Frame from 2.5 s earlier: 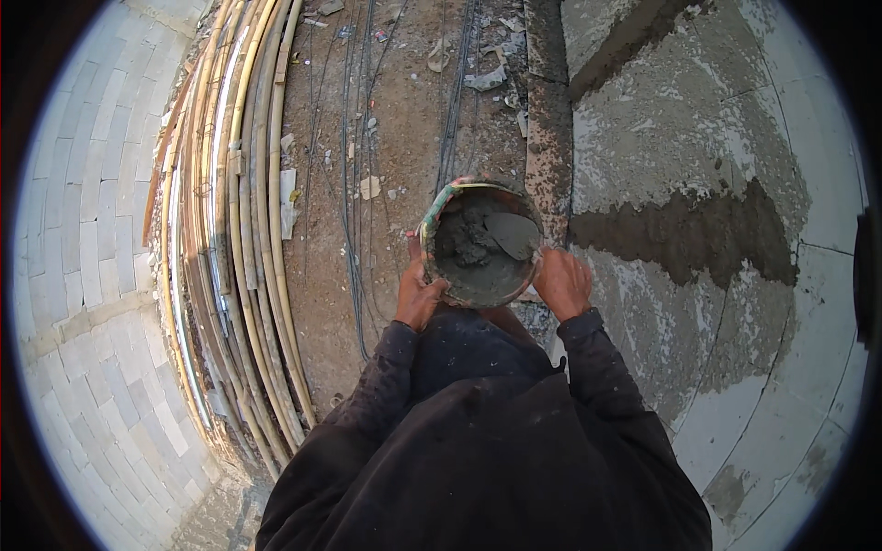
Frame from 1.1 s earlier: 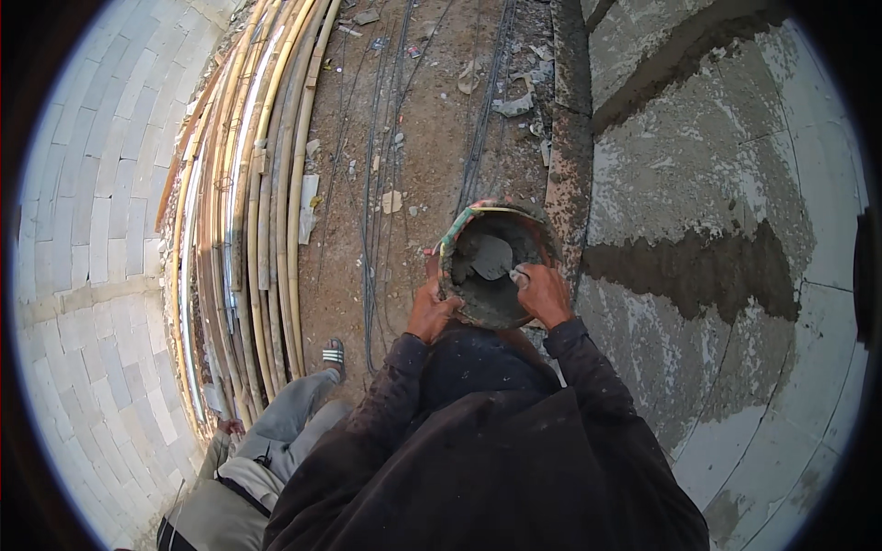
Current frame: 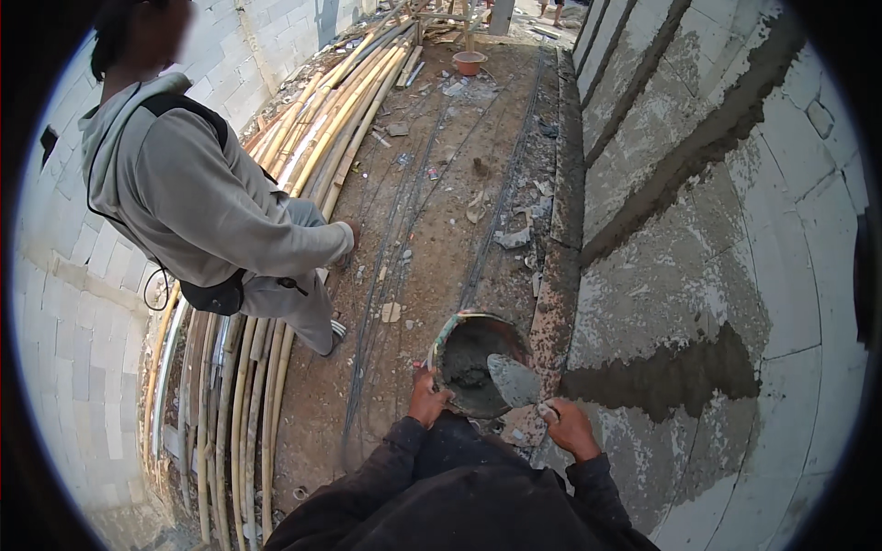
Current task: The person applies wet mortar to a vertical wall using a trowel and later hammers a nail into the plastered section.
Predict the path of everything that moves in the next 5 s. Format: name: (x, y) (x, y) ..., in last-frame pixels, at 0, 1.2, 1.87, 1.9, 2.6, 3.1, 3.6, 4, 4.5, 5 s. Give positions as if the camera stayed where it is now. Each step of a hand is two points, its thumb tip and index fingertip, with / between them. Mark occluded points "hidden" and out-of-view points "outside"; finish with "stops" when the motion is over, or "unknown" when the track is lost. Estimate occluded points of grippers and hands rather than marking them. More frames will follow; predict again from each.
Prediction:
small mortar bucket: (480, 364) hidden (503, 417) (501, 419) (507, 434) (495, 416) (497, 412) (513, 421) (492, 412) (484, 403)
pointed steel trowel: (521, 387) hidden (512, 435) (507, 437) (501, 454) (548, 407) (771, 424) (511, 444) (551, 408) (769, 388)
left hand: (449, 393)/(443, 366) (454, 404)/(449, 392) (466, 431)/(471, 408) (462, 434)/(465, 412) (465, 443)/(475, 424) (464, 432)/(465, 416) (461, 433)/(457, 410) (472, 446)/(477, 425) (461, 432)/(458, 412) (451, 431)/(448, 417)
right hand: (542, 413)/(544, 406) (518, 409)/(520, 405) (511, 454)/(514, 450) (513, 455)/(516, 450) (517, 472)/(517, 465) (560, 458)/(574, 435) (739, 458)/(740, 458) (520, 462)/(527, 453) (572, 456)/(582, 437) (740, 443)/(744, 440)

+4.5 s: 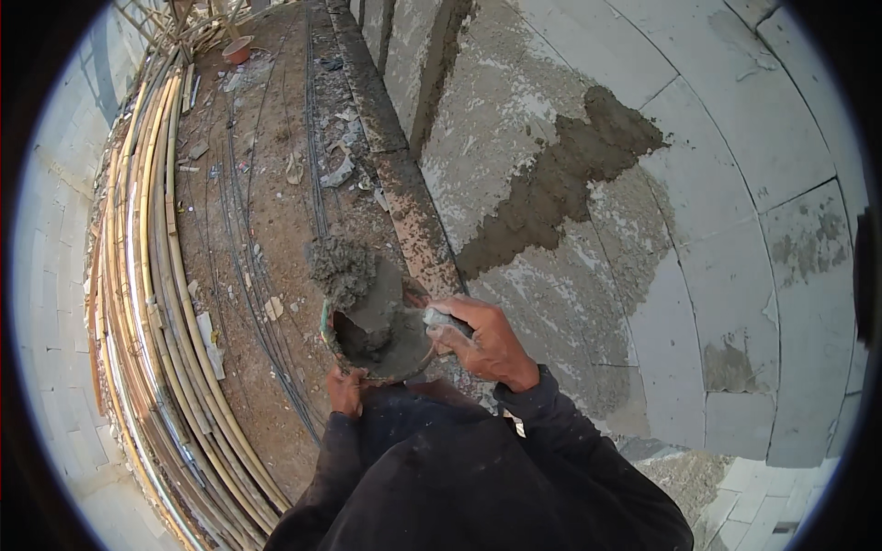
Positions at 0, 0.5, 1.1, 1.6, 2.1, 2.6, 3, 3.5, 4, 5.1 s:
small mortar bucket: (379, 335) (366, 331) (390, 339) (398, 335) (402, 336) (402, 337) (394, 337) (370, 335) (380, 328) (399, 345)
pointed steel trowel: (379, 295) (636, 141) (414, 342) (557, 228) (437, 319) (425, 348) (407, 354) (386, 289) (442, 282) (427, 341)
left hand: (363, 370)/(352, 354) (355, 376)/(345, 364) (372, 381)/(360, 358) (376, 379)/(370, 359) (382, 383)/(371, 359) (385, 383)/(372, 357) (376, 376)/(365, 354) (354, 374)/(345, 353) (366, 375)/(355, 352) (383, 382)/(369, 352)
right hand: (438, 330)/(439, 305) (641, 215)/(647, 211) (451, 368)/(451, 352) (596, 257)/(591, 265) (472, 336)/(474, 322) (451, 349)/(450, 340) (439, 366)/(438, 358) (430, 305)/(425, 298) (489, 305)/(490, 286) (448, 342)/(451, 338)

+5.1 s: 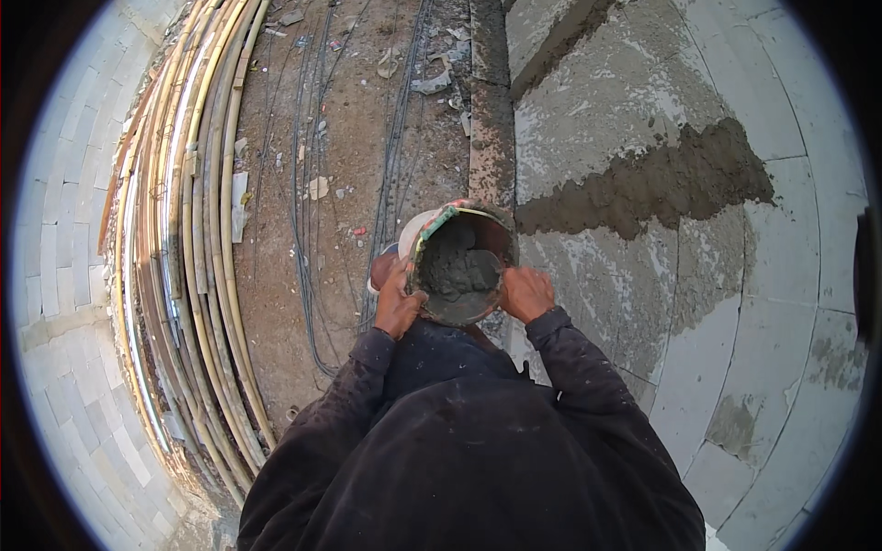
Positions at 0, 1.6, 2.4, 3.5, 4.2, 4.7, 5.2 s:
small mortar bucket: (459, 263) (467, 260) (451, 236) (443, 234) (466, 255) stops
pointed steel trowel: (485, 271) (475, 281) (818, 231) (517, 158) (500, 269) (492, 271) (472, 271)
left hand: (426, 295)/(424, 258) (432, 288)/(430, 258) (411, 267)/(405, 254) (408, 271)/(398, 257) (425, 295)/(423, 264) (428, 297)/(429, 260) (433, 289)/(430, 255)
right hand: (506, 281)/(510, 279) (499, 304)/(501, 294) (799, 259)/(798, 264) (591, 226)/(591, 207) (515, 282)/(520, 272) (521, 288)/(528, 285) (494, 304)/(497, 295)

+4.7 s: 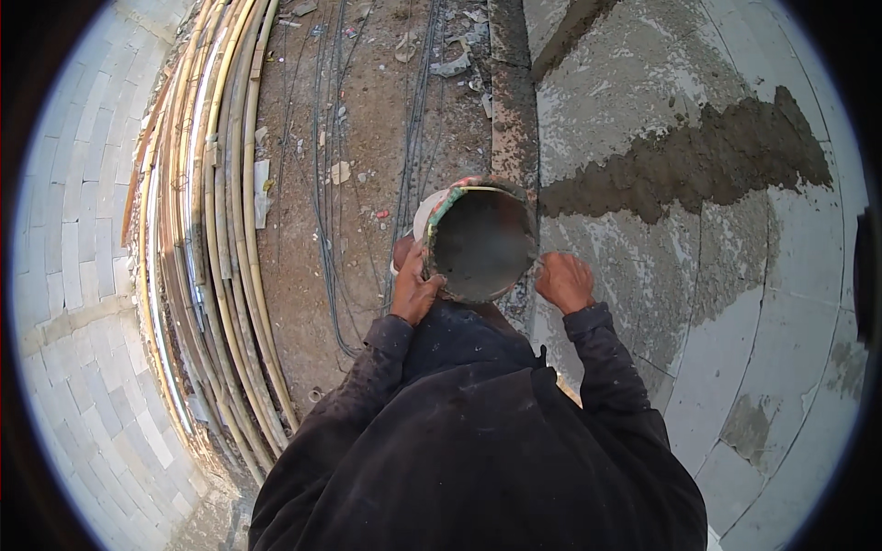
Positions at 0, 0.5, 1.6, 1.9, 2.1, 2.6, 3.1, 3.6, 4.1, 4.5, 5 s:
small mortar bucket: (477, 241) (482, 239) (475, 227) (487, 234) (474, 231) (489, 242) (493, 255) (485, 249) (484, 245) (485, 246) (477, 228)
pointed steel trowel: (507, 256) (487, 256) (553, 224) (471, 259) (521, 233) (835, 192) (524, 257) (524, 258) (492, 261) (659, 209) hidden
left hand: (442, 282)/(441, 245) (447, 274)/(443, 240) (441, 262)/(439, 254) (445, 258)/(440, 246) (433, 261)/(429, 249) (440, 275)/(441, 248) (455, 290)/(455, 253) (453, 287)/(449, 250) (447, 277)/(445, 246) (438, 259)/(438, 241) (444, 263)/(445, 238)
right hand: (537, 273)/(544, 270) (509, 289)/(513, 280) (581, 270)/(589, 259) (495, 278)/(498, 269) (538, 277)/(545, 256) (815, 214)/(809, 220) (524, 271)/(531, 268) (542, 287)/(547, 284) (519, 290)/(521, 281) (725, 317)/(742, 250) (850, 308)/(856, 310)

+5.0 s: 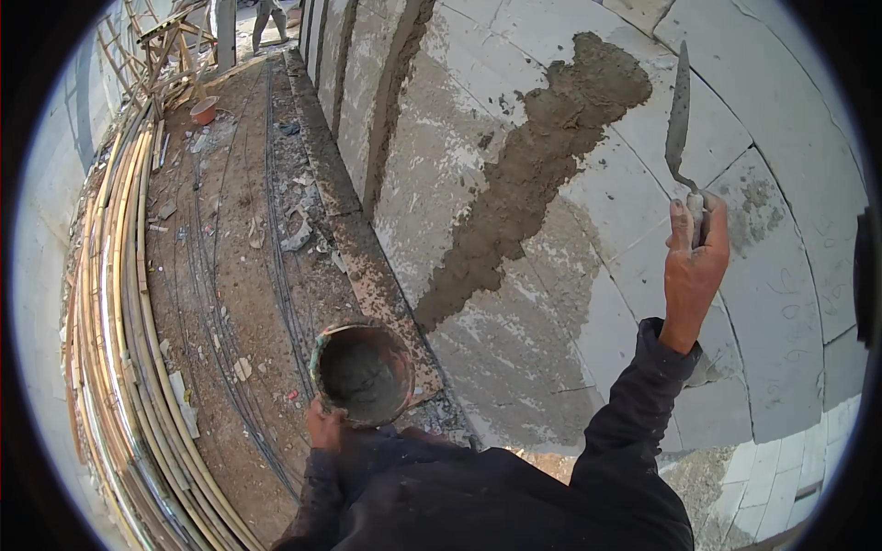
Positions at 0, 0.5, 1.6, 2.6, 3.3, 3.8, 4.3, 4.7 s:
small mortar bucket: (362, 373) (370, 394) (341, 374) (353, 368) (380, 381) (378, 390) (369, 379) (375, 371)
pointed steel trowel: (678, 135) (378, 412) (698, 104) (359, 244) (408, 363) (395, 398) (379, 337) (608, 9)
left hand: (349, 411)/(341, 391) (359, 429)/(346, 404) (330, 413)/(319, 410) (340, 411)/(331, 395) (355, 423)/(343, 403) (365, 434)/(353, 404) (349, 413)/(339, 392) (348, 409)/(341, 388)
right hand: (674, 214)/(685, 208) (408, 419)/(402, 406) (689, 176)/(695, 180) (456, 272)/(448, 260) (436, 381)/(437, 367) (405, 408)/(407, 404) (433, 372)/(430, 344) (658, 64)/(634, 74)

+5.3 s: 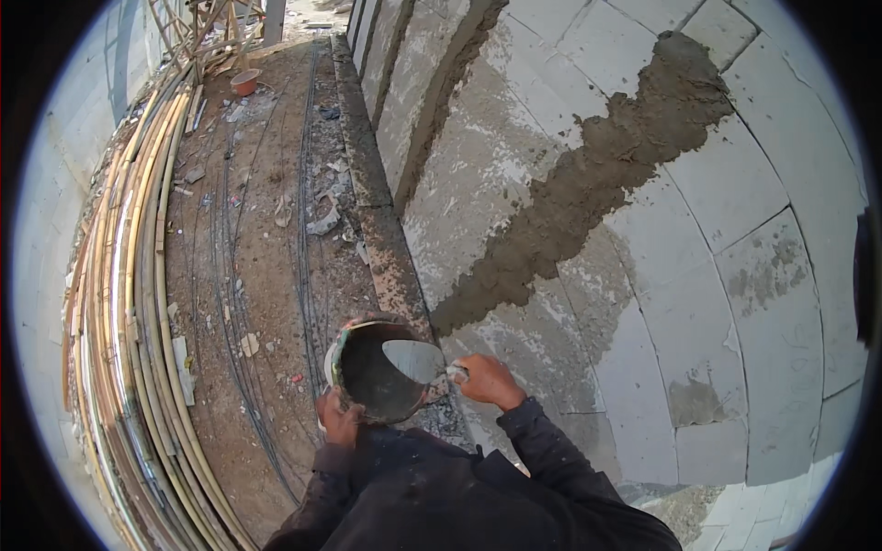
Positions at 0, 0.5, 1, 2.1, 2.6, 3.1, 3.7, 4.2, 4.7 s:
small mortar bucket: (380, 369) (390, 382) (373, 369) (357, 333) (357, 316) (348, 327) (324, 336) (356, 321) (370, 311)
pointed steel trowel: (423, 364) (404, 407) (428, 283) (446, 307) (385, 351) (393, 270) (792, 80) (385, 336) (373, 341)
left hand: (358, 409)/(349, 384) (378, 421)/(361, 394) (357, 403)/(351, 388) (336, 357)/(333, 334) (334, 344)/(342, 317) (305, 339)/(308, 316) (292, 341)/(294, 343) (327, 341)/(330, 308) (346, 334)/(356, 305)
right hand: (459, 376)/(461, 366) (422, 412)/(420, 404) (503, 328)/(507, 298) (487, 330)/(489, 313) (393, 361)/(397, 355) (410, 326)/(420, 304) (798, 129)/(799, 153) (407, 349)/(412, 345) (389, 370)/(395, 359)

